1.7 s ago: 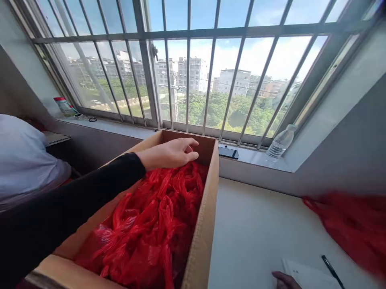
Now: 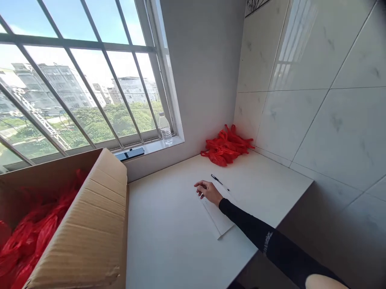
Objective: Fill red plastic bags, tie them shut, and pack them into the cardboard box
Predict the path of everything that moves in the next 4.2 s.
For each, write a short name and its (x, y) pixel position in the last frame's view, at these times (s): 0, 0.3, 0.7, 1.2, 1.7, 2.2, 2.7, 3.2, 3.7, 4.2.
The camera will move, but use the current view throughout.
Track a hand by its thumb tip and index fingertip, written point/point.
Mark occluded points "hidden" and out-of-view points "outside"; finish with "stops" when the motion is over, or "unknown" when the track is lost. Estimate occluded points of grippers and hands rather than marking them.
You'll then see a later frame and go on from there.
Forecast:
red plastic bag: (217, 158) (217, 158) (215, 161) (191, 208) (198, 217) (201, 220) (199, 222) (199, 220) (199, 222) (198, 217)
right hand: (195, 186)/(196, 186) (218, 161)/(219, 159) (213, 158)/(215, 158) (197, 189)/(195, 196) (195, 191)/(192, 196) (197, 191)/(195, 195) (194, 195)/(193, 195) (198, 191)/(194, 194) (197, 193)/(194, 195) (199, 191)/(197, 194)

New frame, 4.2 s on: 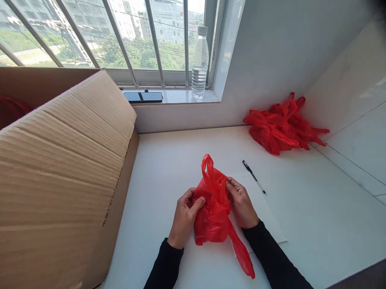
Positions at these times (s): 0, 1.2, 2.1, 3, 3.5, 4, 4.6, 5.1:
red plastic bag: (212, 207) (211, 195) (215, 197) (212, 196) (214, 199) (216, 194) (212, 195) (207, 196)
left hand: (208, 196)/(209, 190) (203, 194)/(202, 178) (208, 200)/(203, 179) (208, 196)/(203, 184) (213, 200)/(204, 181) (205, 190)/(205, 183) (203, 190)/(206, 184) (201, 196)/(214, 198)
right hand: (227, 182)/(222, 182) (223, 185)/(218, 176) (219, 188)/(219, 177) (223, 187)/(216, 179) (218, 191)/(219, 178) (228, 181)/(226, 174) (230, 182)/(225, 173) (230, 179)/(228, 169)

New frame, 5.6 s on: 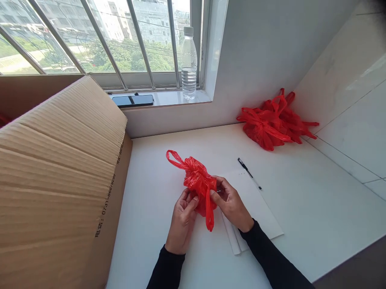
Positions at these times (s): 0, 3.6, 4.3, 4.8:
red plastic bag: (200, 186) outside hidden hidden
left hand: (198, 194)/(197, 182) outside unknown

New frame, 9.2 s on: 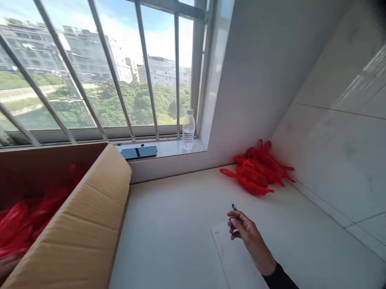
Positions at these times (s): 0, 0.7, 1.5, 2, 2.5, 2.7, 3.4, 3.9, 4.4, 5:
red plastic bag: (250, 185) (251, 177) outside outside outside outside outside outside outside outside
right hand: (234, 217)/(229, 217) (253, 182)/(254, 180) (243, 281)/(229, 276) outside outside outside outside outside outside outside

